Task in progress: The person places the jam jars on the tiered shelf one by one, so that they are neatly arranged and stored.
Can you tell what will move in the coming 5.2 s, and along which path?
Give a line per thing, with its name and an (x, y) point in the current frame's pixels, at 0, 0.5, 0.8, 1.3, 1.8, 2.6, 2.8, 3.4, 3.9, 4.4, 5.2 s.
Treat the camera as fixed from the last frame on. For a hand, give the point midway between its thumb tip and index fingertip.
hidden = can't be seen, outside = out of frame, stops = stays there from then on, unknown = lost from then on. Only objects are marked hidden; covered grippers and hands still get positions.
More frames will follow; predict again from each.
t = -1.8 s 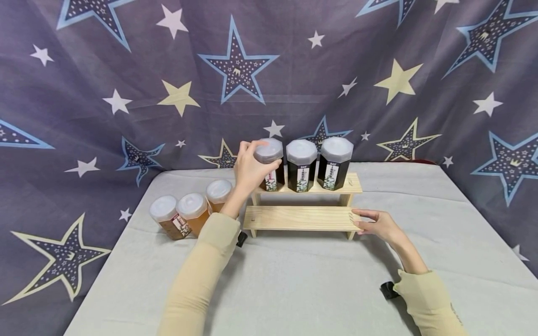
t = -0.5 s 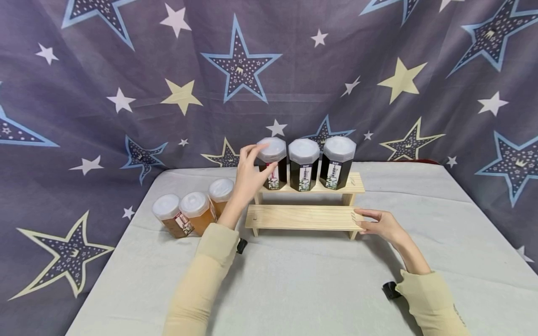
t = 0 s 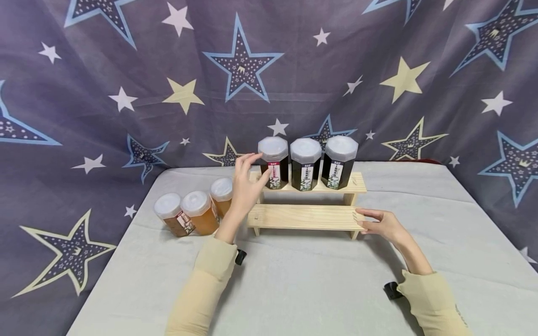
left hand: (261, 162) (252, 176) (244, 183) (230, 193) (214, 199) (183, 205) (176, 204) (170, 206) stops

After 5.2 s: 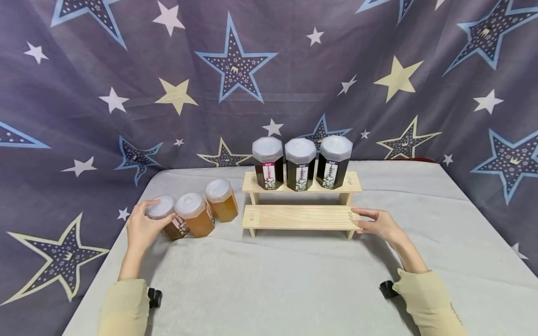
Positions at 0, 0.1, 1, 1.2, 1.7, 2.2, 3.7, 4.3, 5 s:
brown jam jar with label: (167, 217) (167, 217) (163, 227) (163, 229) (171, 232) (182, 233) (241, 221) (267, 214) (287, 209)
left hand: (162, 208) (161, 208) (157, 215) (159, 217) (165, 223) (177, 224) (238, 214) (267, 206) (287, 202)

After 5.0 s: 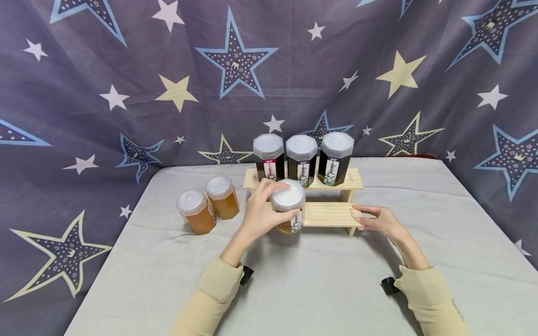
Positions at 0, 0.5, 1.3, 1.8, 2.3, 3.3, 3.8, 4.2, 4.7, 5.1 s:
brown jam jar with label: (288, 206) (304, 202) (323, 199) (331, 201) stops
left hand: (288, 199) (304, 195) (323, 192) (330, 193) (335, 193) (318, 192) (297, 192) (278, 192) (254, 190) (235, 191)

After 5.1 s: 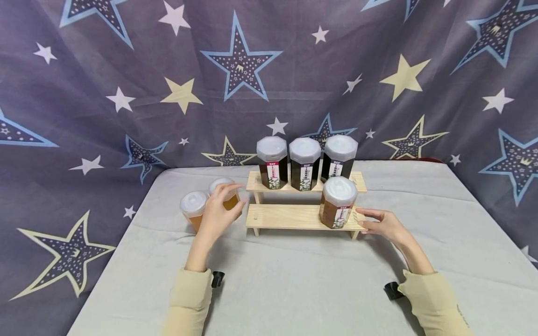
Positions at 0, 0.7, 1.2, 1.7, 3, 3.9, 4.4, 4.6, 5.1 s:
orange jam jar: (196, 211) (196, 211) (196, 211) (202, 213) (204, 209) (239, 201) (261, 201) (270, 201) (289, 201)
left hand: (239, 192) (209, 193) (200, 197) (200, 198) (203, 195) (239, 188) (262, 188) (272, 189) (293, 189)

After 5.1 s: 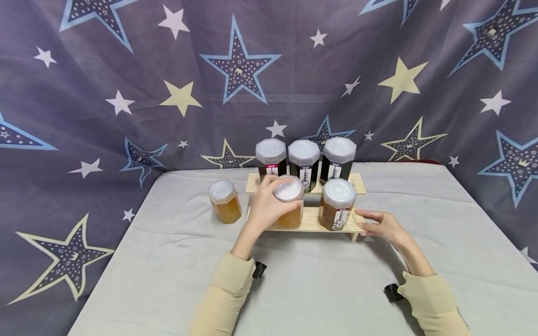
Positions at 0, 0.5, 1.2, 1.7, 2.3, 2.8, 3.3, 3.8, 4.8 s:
orange jam jar: (288, 203) (299, 203) (304, 205) stops
left hand: (292, 191) (304, 193) (310, 195) (310, 195) (306, 195) (294, 198) (273, 198) (252, 195) (224, 191)

